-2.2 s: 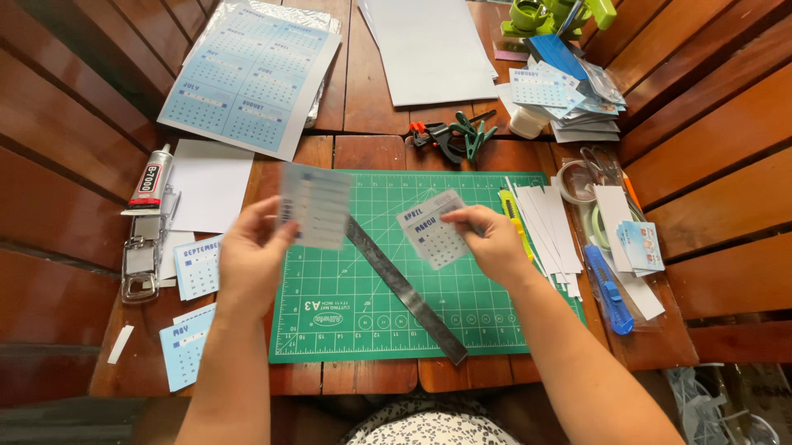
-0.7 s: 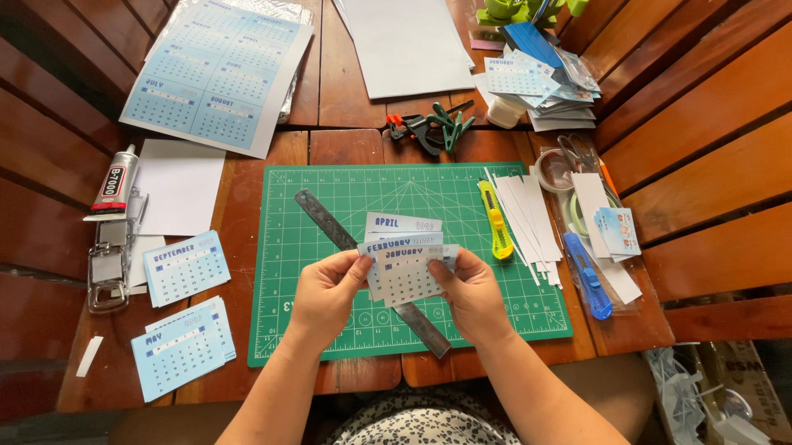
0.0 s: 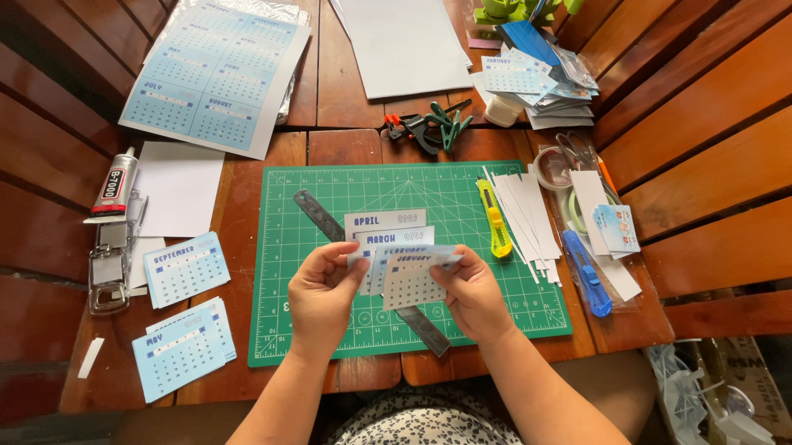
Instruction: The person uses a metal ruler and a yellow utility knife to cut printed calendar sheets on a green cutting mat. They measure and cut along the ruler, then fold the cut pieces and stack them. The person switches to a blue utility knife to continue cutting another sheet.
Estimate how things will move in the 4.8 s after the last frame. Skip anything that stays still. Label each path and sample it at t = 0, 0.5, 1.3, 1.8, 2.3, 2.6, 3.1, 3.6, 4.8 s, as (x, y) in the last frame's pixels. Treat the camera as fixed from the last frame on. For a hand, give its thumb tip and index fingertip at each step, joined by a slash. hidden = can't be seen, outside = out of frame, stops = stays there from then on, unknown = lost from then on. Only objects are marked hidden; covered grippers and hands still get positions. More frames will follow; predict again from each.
January–April calendar cards: (402, 260) (403, 259) (278, 233) (261, 235) (376, 254) (384, 252) (390, 257) (397, 271) (434, 284)
left hand: (370, 264)/(359, 244) (371, 261)/(350, 228) (289, 249)/(274, 240) (289, 249)/(273, 242) (363, 264)/(355, 255) (357, 259)/(351, 250) (373, 261)/(364, 255) (373, 268)/(382, 273) (196, 390)/(159, 338)
right hand: (434, 272)/(443, 258) (434, 267)/(439, 248) (402, 313)/(408, 280) (365, 304)/(372, 256) (412, 258)/(420, 246) (425, 258)/(437, 249) (418, 263)/(423, 247) (426, 262)/(426, 245) (456, 277)/(483, 229)

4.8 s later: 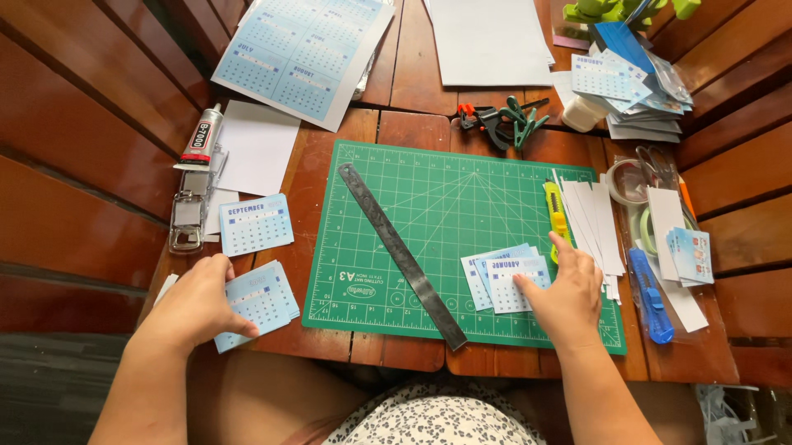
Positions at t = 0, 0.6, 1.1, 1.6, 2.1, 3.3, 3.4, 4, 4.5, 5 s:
January–April calendar cards: (507, 279) (552, 278) stops
calendar card stack with May on top: (256, 305) (364, 256) (467, 210) (456, 217) (486, 238) (486, 256) (486, 257) (472, 263) (488, 262) (490, 263)
left hand: (256, 340)/(229, 286) (344, 252)/(355, 210) (448, 218)/(445, 191) (435, 219)/(441, 206) (460, 246)/(474, 232) (434, 240)/(453, 224) (436, 242)/(451, 222) (438, 251)/(445, 230) (458, 264)/(465, 235) (457, 262)/(463, 239)
right hand: (517, 277)/(552, 233) (451, 282)/(472, 213) (476, 226)/(492, 190) (492, 220)/(518, 185) (456, 269)/(476, 245) (492, 264)/(484, 252) (492, 265)/(482, 254) (481, 267)/(483, 258) (457, 286)/(485, 260) (468, 281)/(482, 258)

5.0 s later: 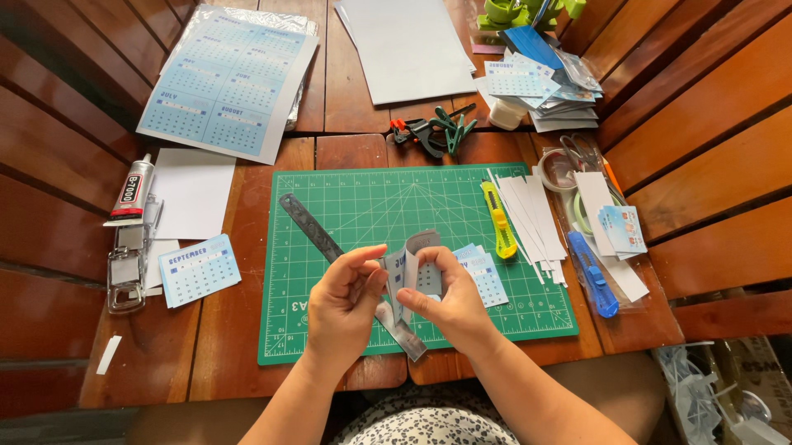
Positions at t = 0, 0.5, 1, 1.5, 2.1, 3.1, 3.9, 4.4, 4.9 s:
right hand: (399, 293)/(414, 267) (397, 295)/(414, 268) (414, 286)/(409, 263) (398, 292)/(409, 268) (398, 298)/(404, 268) (405, 287)/(406, 266) (400, 291)/(405, 265) (413, 281)/(400, 260) (399, 289)/(402, 264)

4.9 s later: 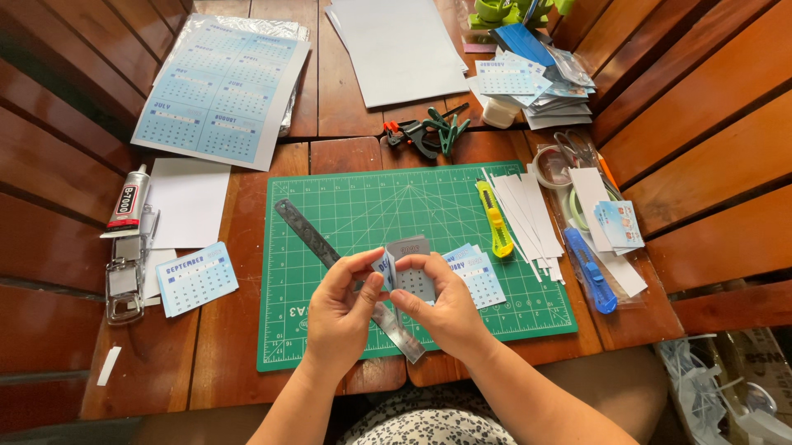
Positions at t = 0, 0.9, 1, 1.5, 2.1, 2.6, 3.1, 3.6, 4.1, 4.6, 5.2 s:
January–April calendar cards: (476, 276) (476, 276) (476, 276) (476, 276) (476, 276) (476, 276) (459, 287) (459, 286) (428, 272) (387, 267) (408, 239)
calendar card stack with May on top: (403, 272) (402, 278) (401, 278) (396, 272) (402, 269) (375, 273) (366, 270) (366, 269) (368, 268) (356, 270) hidden
left hand: (380, 277)/(383, 253) (371, 277)/(378, 270) (364, 279)/(378, 272) (368, 275)/(367, 272) (388, 287)/(354, 245) (362, 284)/(335, 236) (349, 283)/(326, 237) (349, 283)/(325, 238) (348, 282)/(332, 238) (372, 281)/(342, 229) (405, 246)/(390, 212)
right hand: (394, 292)/(396, 267) (413, 280)/(392, 265) (408, 282)/(392, 264) (411, 277)/(403, 259) (411, 275)/(405, 255) (443, 289)/(427, 240) (478, 293)/(453, 250) (481, 292)/(457, 254) (445, 267)/(434, 258) (392, 266)/(374, 218) (411, 248)/(431, 211)

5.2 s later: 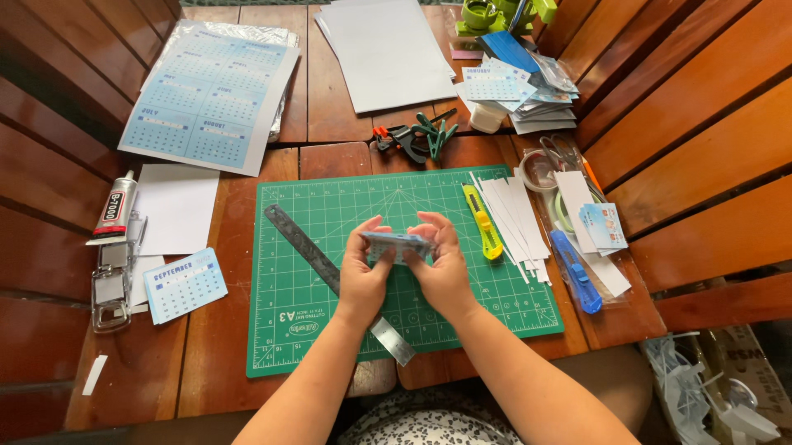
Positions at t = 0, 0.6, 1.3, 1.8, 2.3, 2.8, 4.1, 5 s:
January–April calendar cards: (397, 245) (399, 250) (407, 249) (414, 257) (412, 259) stops
left hand: (395, 251)/(379, 218) (400, 258)/(392, 225) (391, 256)/(387, 227) (401, 262)/(409, 233) (405, 266)/(407, 243) (407, 269)/(408, 242) (402, 266)/(403, 252) (396, 260)/(400, 248)
right hand: (401, 254)/(420, 216) (414, 252)/(403, 223) (419, 259)/(427, 225) (422, 261)/(419, 240) (421, 264)/(414, 251) (417, 265)/(415, 247) (418, 266)/(413, 255) (418, 261)/(409, 252)

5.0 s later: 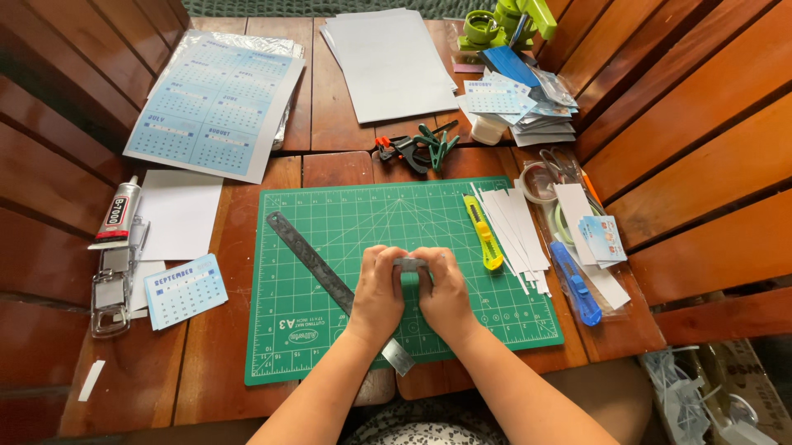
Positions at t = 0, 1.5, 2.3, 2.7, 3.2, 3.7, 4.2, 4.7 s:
January–April calendar cards: (410, 263) (400, 259) (393, 293) (374, 280) (367, 275) (368, 271) (310, 277) (315, 308)
left hand: (398, 266)/(403, 254) (402, 273)/(386, 262) (398, 273)/(376, 255) (377, 257)/(347, 243) (363, 256)/(337, 240) (369, 271)/(357, 261) (299, 283)/(286, 260) (302, 306)/(297, 279)
right hand: (420, 267)/(411, 258) (423, 260)/(435, 240) (408, 272)/(410, 255) (400, 283)/(404, 269) (400, 283)/(403, 274) (404, 276)/(406, 267) (368, 309)/(374, 282) (378, 317)/(377, 284)

